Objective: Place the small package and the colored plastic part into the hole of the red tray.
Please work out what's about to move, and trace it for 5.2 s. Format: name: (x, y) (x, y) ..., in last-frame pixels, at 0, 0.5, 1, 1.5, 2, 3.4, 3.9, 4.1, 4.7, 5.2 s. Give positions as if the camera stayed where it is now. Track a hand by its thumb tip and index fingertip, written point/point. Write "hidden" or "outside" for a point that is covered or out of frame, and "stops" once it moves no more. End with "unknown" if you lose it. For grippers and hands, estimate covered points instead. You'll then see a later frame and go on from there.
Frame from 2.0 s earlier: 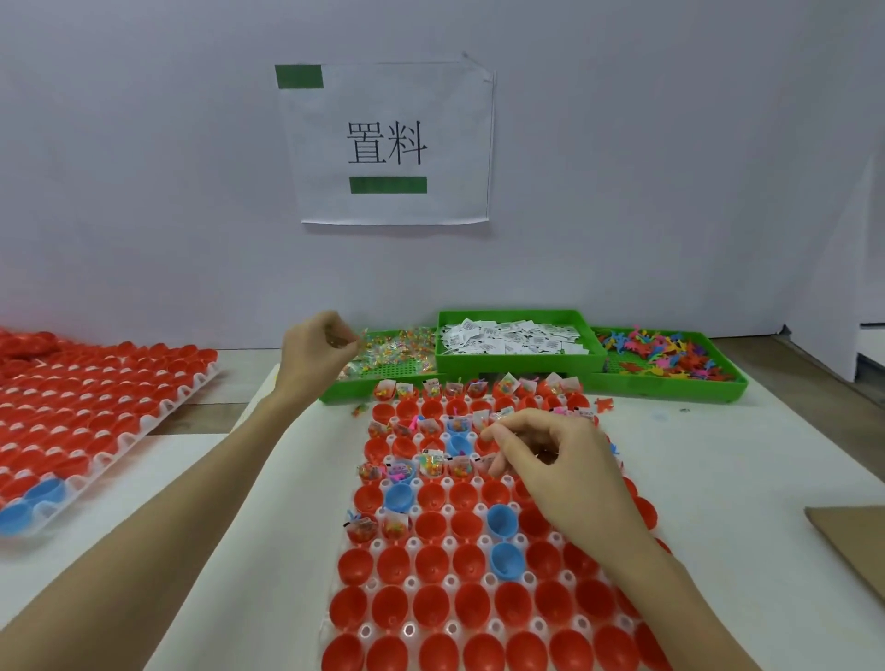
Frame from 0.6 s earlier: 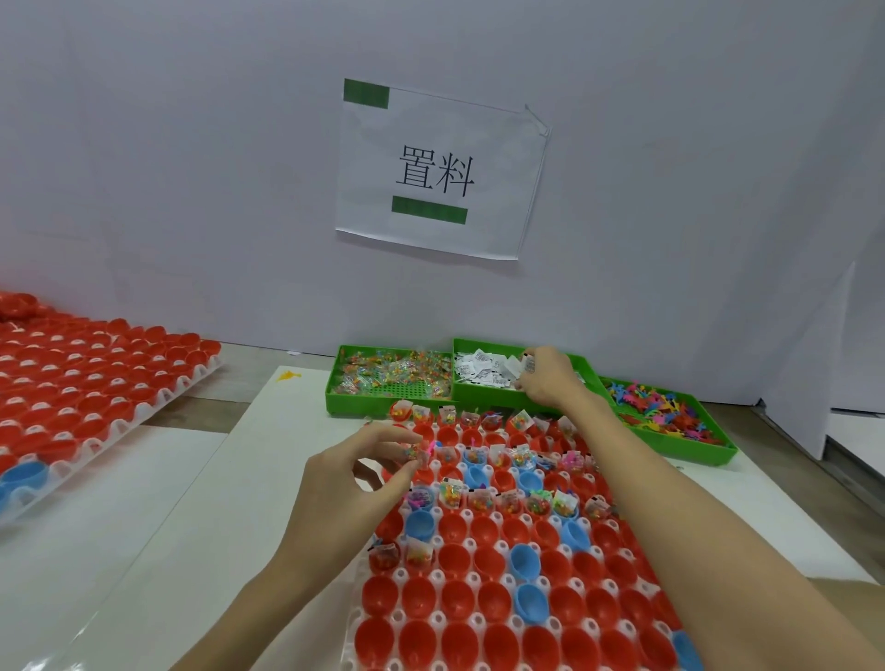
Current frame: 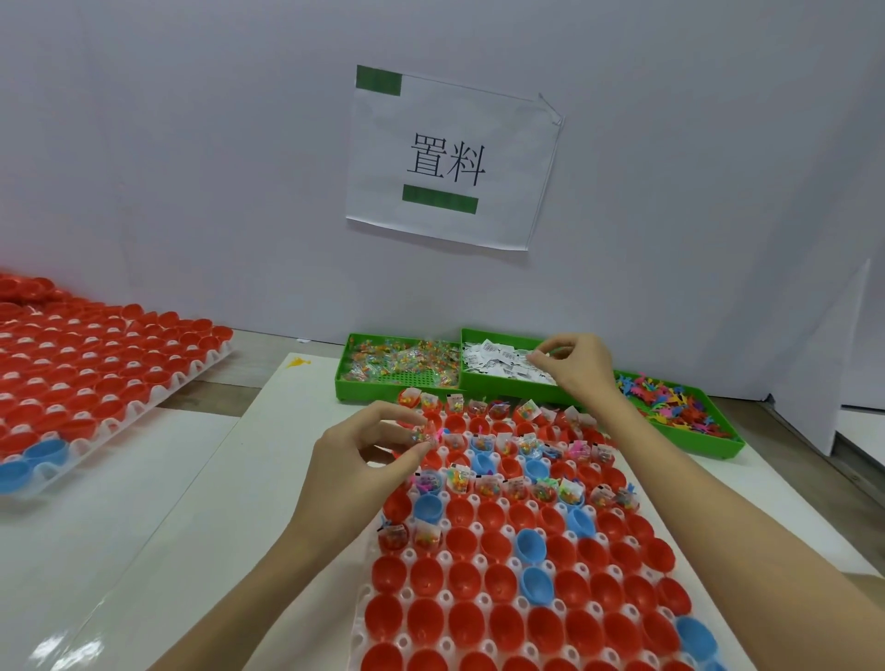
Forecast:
small clear package: (426, 434) (467, 451) (468, 472) (467, 471) (460, 466) (472, 490) (460, 504) (462, 522) (465, 533) (463, 536)
white paper slip: (530, 356) (486, 443) (486, 476) (460, 462) (454, 460) (460, 483) (456, 501) (458, 517) hidden hidden
yellow plastic part: hidden hidden hidden hidden hidden (483, 467) (469, 495) (471, 514) (470, 521) (472, 526)
left hand: (431, 446)/(426, 423) (468, 465)/(468, 432) (480, 485)/(480, 469) (468, 473)/(461, 466) (464, 473)/(457, 464) (467, 497)/(463, 478) (469, 519)/(466, 494) (478, 534)/(466, 513) (471, 543)/(468, 527) (476, 539)/(478, 529)
right hand: (528, 351)/(534, 356) (492, 453)/(498, 442) (503, 471)/(489, 472) (672, 407)/(663, 400) (659, 412)/(669, 414) (491, 470)/(489, 458) (473, 515)/(469, 503) (475, 530)/(474, 517) (477, 529)/(468, 518) (476, 532)/(468, 538)

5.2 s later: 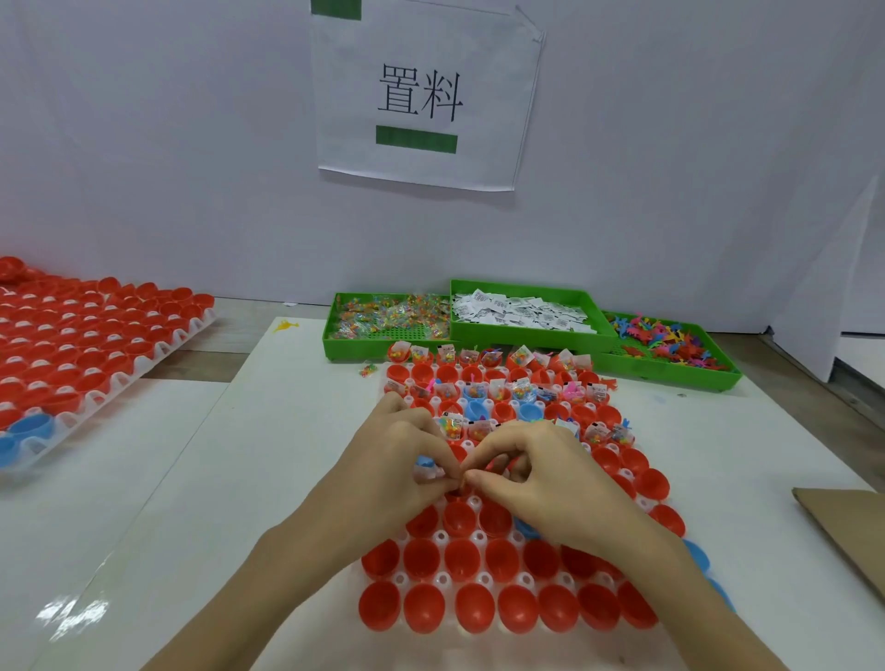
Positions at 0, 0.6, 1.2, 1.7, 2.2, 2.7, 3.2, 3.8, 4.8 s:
small clear package: hidden hidden hidden (381, 316) (415, 378) (409, 376) (419, 376) (420, 373) (451, 408)
white paper slip: hidden hidden hidden hidden hidden hidden hidden (498, 316) (445, 403)
left hand: (468, 481)/(471, 472) (457, 455)/(453, 463) (381, 317)/(387, 311) (378, 319)/(376, 313) (416, 385)/(414, 372) (409, 380)/(405, 370) (418, 382)/(415, 371) (421, 383)/(419, 367) (457, 423)/(451, 400)
right hand: (469, 474)/(460, 480) (469, 452)/(472, 451) (493, 419)/(490, 441) (501, 412)/(494, 432) (532, 386)/(519, 388) (518, 298)/(509, 285) (501, 310)/(501, 317) (500, 320)/(498, 312) (639, 334)/(623, 324)

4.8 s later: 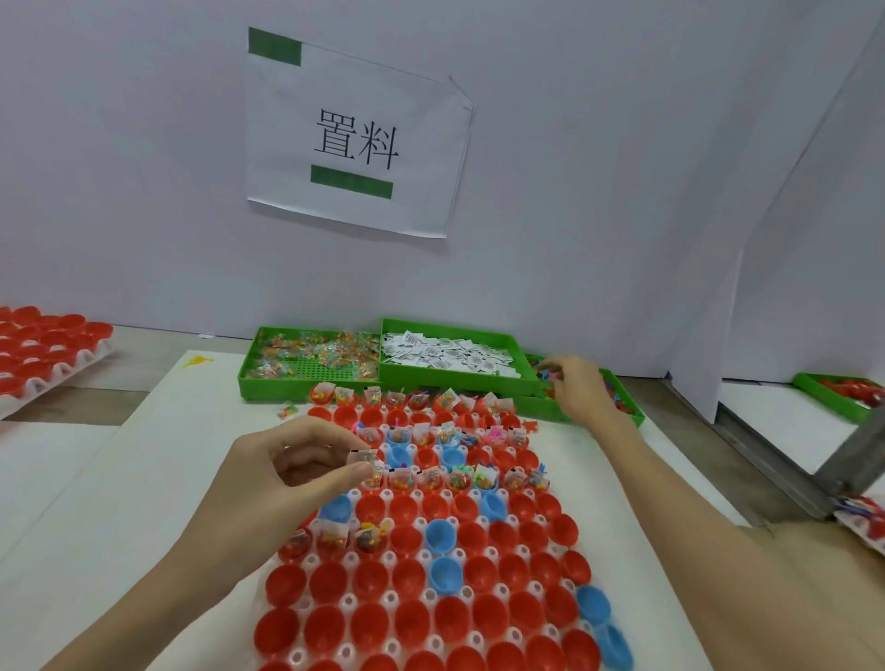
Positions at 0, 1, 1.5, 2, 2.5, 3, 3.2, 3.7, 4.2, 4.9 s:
small clear package: (365, 461) (360, 458) (362, 462) (389, 478) (407, 508) (411, 529) (411, 538) stops
white paper slip: (359, 455) (354, 453) (356, 457) (381, 473) (407, 502) (410, 525) (414, 531) hidden hidden hidden
pink plastic part: hidden (552, 376) (556, 371) (445, 431) (402, 482) (416, 517) (416, 525) (408, 532) (413, 529) (421, 536)
left hand: (371, 477)/(365, 452) (369, 472)/(365, 448) (371, 476)/(366, 453) (384, 487)/(388, 462) (404, 509)/(409, 492) (414, 544)/(411, 524) (411, 554)/(414, 543) (402, 550)/(398, 538) (402, 556)/(403, 543) (317, 357)/(316, 349)
right hand: (558, 379)/(544, 368) (551, 381)/(552, 377) (559, 381)/(560, 377) (449, 428)/(444, 397) (416, 487)/(403, 478) (423, 516)/(412, 512) (425, 528)/(410, 522) (416, 531)/(406, 525) (435, 493)/(422, 508) (458, 454)/(446, 466)

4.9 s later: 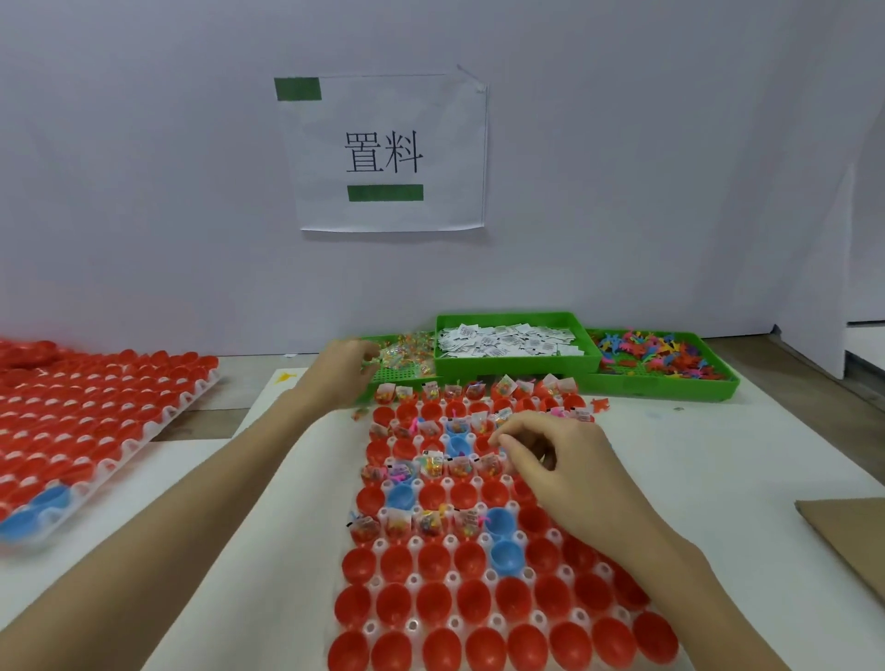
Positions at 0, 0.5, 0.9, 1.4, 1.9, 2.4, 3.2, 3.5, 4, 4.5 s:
small clear package: hidden hidden (355, 341) (382, 426) (375, 428) (377, 434) (426, 474) (433, 477) (419, 467) (408, 458)
white paper slip: hidden hidden hidden hidden hidden (496, 339) (442, 467) (434, 472) (415, 462) (406, 453)
left hand: (375, 361)/(375, 354) (364, 373)/(368, 374) (350, 344)/(354, 333) (383, 435)/(387, 417) (375, 439)/(377, 421) (380, 442)/(382, 425) (423, 480)/(425, 467) (427, 486)/(424, 468) (418, 475)/(423, 460) (407, 467)/(412, 452)
right hand: (505, 439)/(493, 451) (505, 437)/(496, 449) (516, 431)/(503, 442) (535, 404)/(517, 396) (479, 350)/(493, 345) (492, 344)/(501, 343) (438, 475)/(433, 465) (445, 472)/(423, 456) (584, 330)/(563, 324) (599, 363)/(597, 351)

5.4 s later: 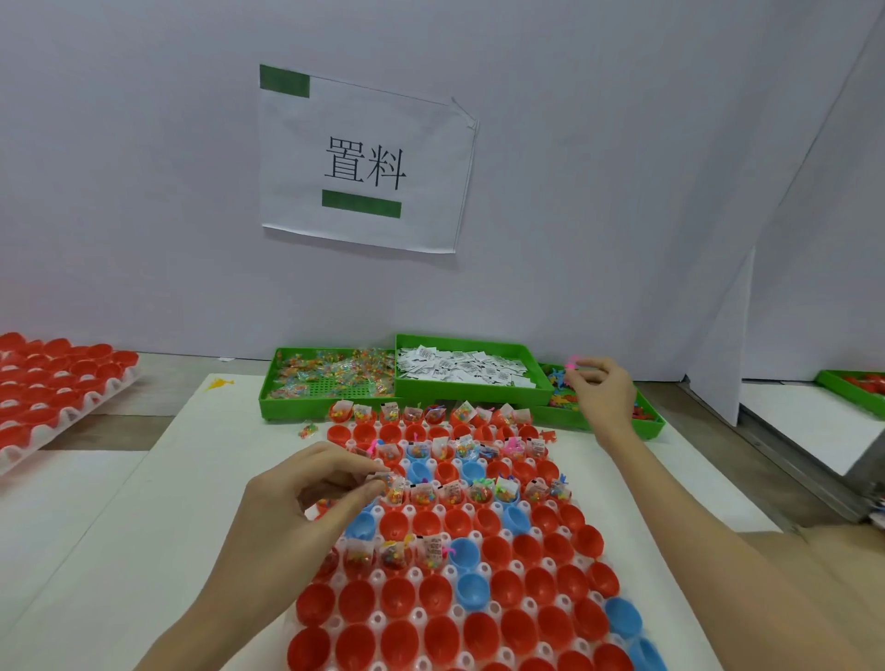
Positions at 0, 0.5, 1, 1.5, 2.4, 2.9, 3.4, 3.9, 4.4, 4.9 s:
small clear package: (382, 481) (412, 501) (431, 520) (494, 485) (476, 549) (471, 553) stops
white paper slip: (378, 476) (408, 496) (427, 512) (496, 475) (477, 543) hidden hidden hidden hidden hidden
pink plastic part: (573, 367) (447, 463) (434, 502) (505, 472) (487, 544) hidden hidden hidden (478, 536) (478, 536)
left hand: (379, 492)/(388, 475) (408, 516)/(411, 490) (424, 535)/(428, 505) (501, 491)/(499, 468) (469, 547)/(467, 534) (470, 547)/(471, 539) (470, 539)/(468, 538) (467, 523)/(465, 527) (333, 365)/(324, 369) (318, 393)/(310, 380)
right hand: (569, 370)/(577, 367) (442, 478)/(440, 468) (437, 508)/(426, 501) (496, 491)/(489, 467) (480, 554)/(479, 543) (482, 539)/(471, 542) (477, 538)/(463, 541) (479, 543)/(469, 538) (501, 468)/(497, 487) (505, 465)/(503, 490)

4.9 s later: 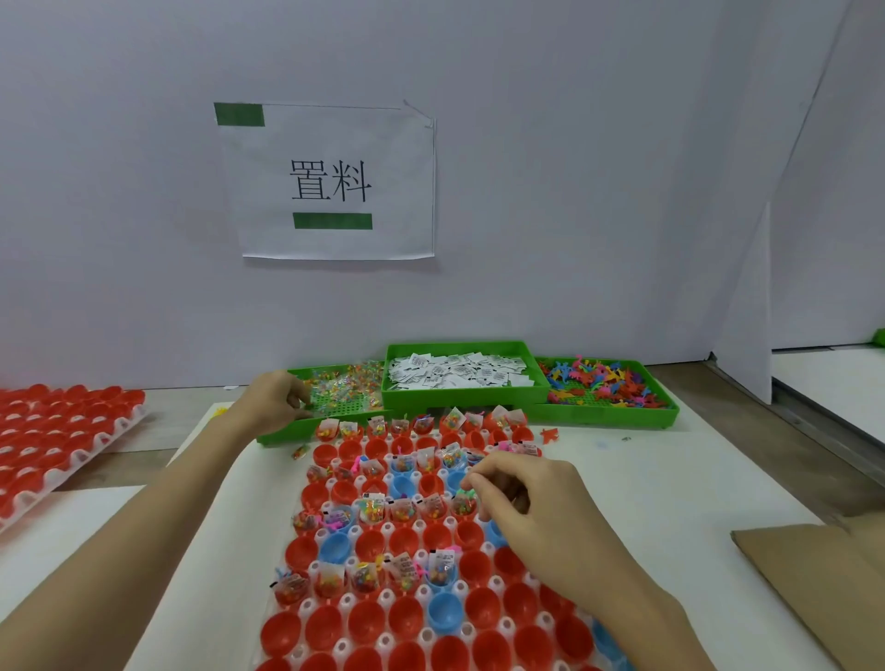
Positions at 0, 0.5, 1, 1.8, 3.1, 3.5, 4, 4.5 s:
small clear package: hidden (299, 385) (317, 471) (320, 482) (328, 485) (345, 493) (354, 512) (348, 503)
white paper slip: hidden hidden hidden hidden (448, 366) (367, 488) (346, 505) (338, 498)
left hand: (310, 413)/(303, 401) (301, 402)/(297, 375) (318, 477)/(313, 470) (319, 487)/(315, 482) (322, 491)/(327, 473) (344, 505)/(334, 500) (356, 526)/(350, 523) (340, 511)/(352, 494)
right hand: (473, 476)/(469, 503) (477, 476)/(470, 496) (476, 444)/(458, 439) (458, 386)/(474, 380) (452, 369)/(449, 367) (382, 488)/(375, 484) (355, 518)/(350, 505) (353, 506)/(359, 492)

